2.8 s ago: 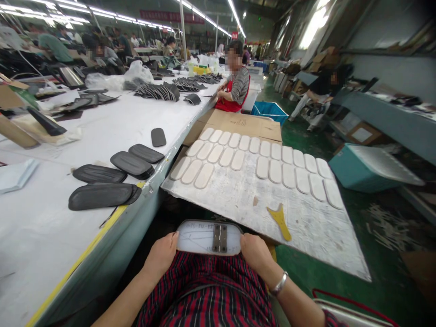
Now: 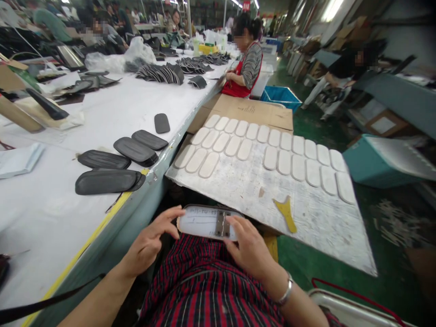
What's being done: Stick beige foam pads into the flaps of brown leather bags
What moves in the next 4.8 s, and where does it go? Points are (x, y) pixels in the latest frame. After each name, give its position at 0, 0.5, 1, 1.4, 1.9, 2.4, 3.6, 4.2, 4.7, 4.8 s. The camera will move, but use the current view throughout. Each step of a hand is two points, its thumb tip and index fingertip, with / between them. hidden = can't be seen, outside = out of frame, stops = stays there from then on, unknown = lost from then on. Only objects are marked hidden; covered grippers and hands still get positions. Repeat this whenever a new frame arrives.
left hand: (162, 243)/(176, 244) (162, 214)/(160, 210) (188, 225)/(179, 237) (186, 221)/(178, 233) (181, 215)/(176, 226) (178, 215)/(174, 225) (180, 218)/(179, 228) (179, 218)/(181, 226) (189, 207)/(193, 208) (189, 206)/(193, 209)
right hand: (225, 240)/(225, 220) (253, 236)/(254, 247) (238, 237)/(238, 250) (239, 229)/(243, 243) (246, 223)/(247, 236) (245, 228)/(244, 239) (244, 232)/(248, 238) (239, 230)/(246, 240) (241, 213)/(240, 220) (242, 212)/(241, 221)

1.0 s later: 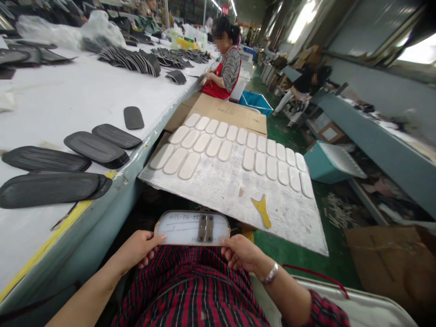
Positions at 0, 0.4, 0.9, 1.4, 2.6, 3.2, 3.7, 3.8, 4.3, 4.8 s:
left hand: (167, 234)/(157, 248) (165, 230)/(155, 244) (159, 224)/(153, 236) (156, 225)/(151, 236) (158, 227)/(156, 239) (157, 228)/(159, 237) (169, 213)/(173, 214) (169, 213)/(173, 215) (167, 228)/(169, 210) (160, 227)/(163, 211)
right hand: (221, 240)/(222, 254) (223, 232)/(227, 246) (229, 225)/(230, 238) (228, 230)/(227, 241) (228, 234)/(231, 240) (223, 232)/(230, 242) (224, 216)/(223, 222) (225, 215)/(224, 223) (229, 221)/(227, 215) (219, 233)/(216, 227)

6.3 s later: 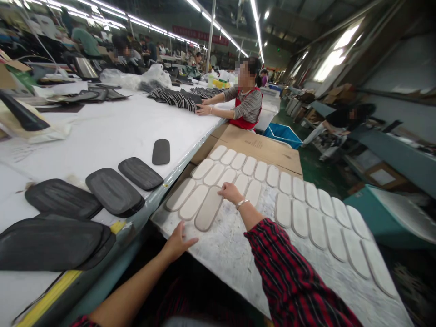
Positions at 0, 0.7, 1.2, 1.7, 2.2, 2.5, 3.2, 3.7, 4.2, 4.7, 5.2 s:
brown leather bag: (201, 321) (201, 321) outside outside outside outside (196, 322) (194, 323) (195, 326) (199, 321) (210, 326)
beige oval foam pad: (208, 208) hidden outside outside outside outside outside outside outside outside outside
left hand: (194, 238)/(184, 221) outside outside outside outside outside outside outside outside outside outside
right hand: (218, 196)/(221, 196) outside outside outside outside outside outside outside outside outside outside

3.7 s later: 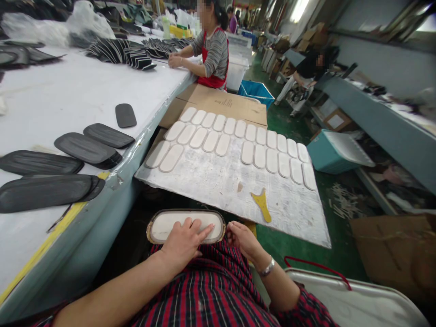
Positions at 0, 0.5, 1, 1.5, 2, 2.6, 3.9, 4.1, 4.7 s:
brown leather bag: (186, 229) (187, 230) (189, 228) (197, 227) (191, 229) (191, 229) (197, 236) (197, 233) (196, 228)
left hand: (201, 254)/(214, 225) (202, 259)/(215, 225) (205, 265)/(213, 223) (141, 223)/(143, 227) (165, 217)/(164, 202) (205, 217)/(213, 211) (157, 229)/(165, 209) (158, 228)/(164, 209) (160, 229)/(160, 206)
right hand: (229, 223)/(229, 231) (227, 227)/(226, 230) (220, 223)/(225, 226) (219, 225)/(225, 228) (219, 224)/(220, 210) (219, 216)/(211, 213) (163, 213)/(163, 220) (159, 213)/(163, 220) (182, 210)/(177, 211)

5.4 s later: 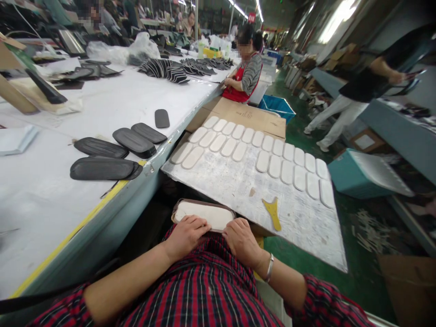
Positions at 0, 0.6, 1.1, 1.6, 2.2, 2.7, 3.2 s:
brown leather bag: (204, 217) (204, 214) (197, 218) (192, 215) (187, 214) (204, 214) (202, 213)
beige oval foam pad: (204, 214) (204, 211) (197, 213) (192, 212) (182, 211) (204, 212) (202, 211)
left hand: (207, 237)/(212, 228) (208, 224)/(209, 226) (197, 227)/(201, 212) (181, 224)/(176, 199) (178, 216)/(175, 198) (191, 219)/(188, 193) (224, 231)/(224, 203)
right hand: (225, 233)/(225, 237) (226, 222)/(225, 223) (212, 236)/(212, 200) (197, 234)/(200, 198) (178, 226)/(176, 191) (245, 204)/(245, 199) unknown

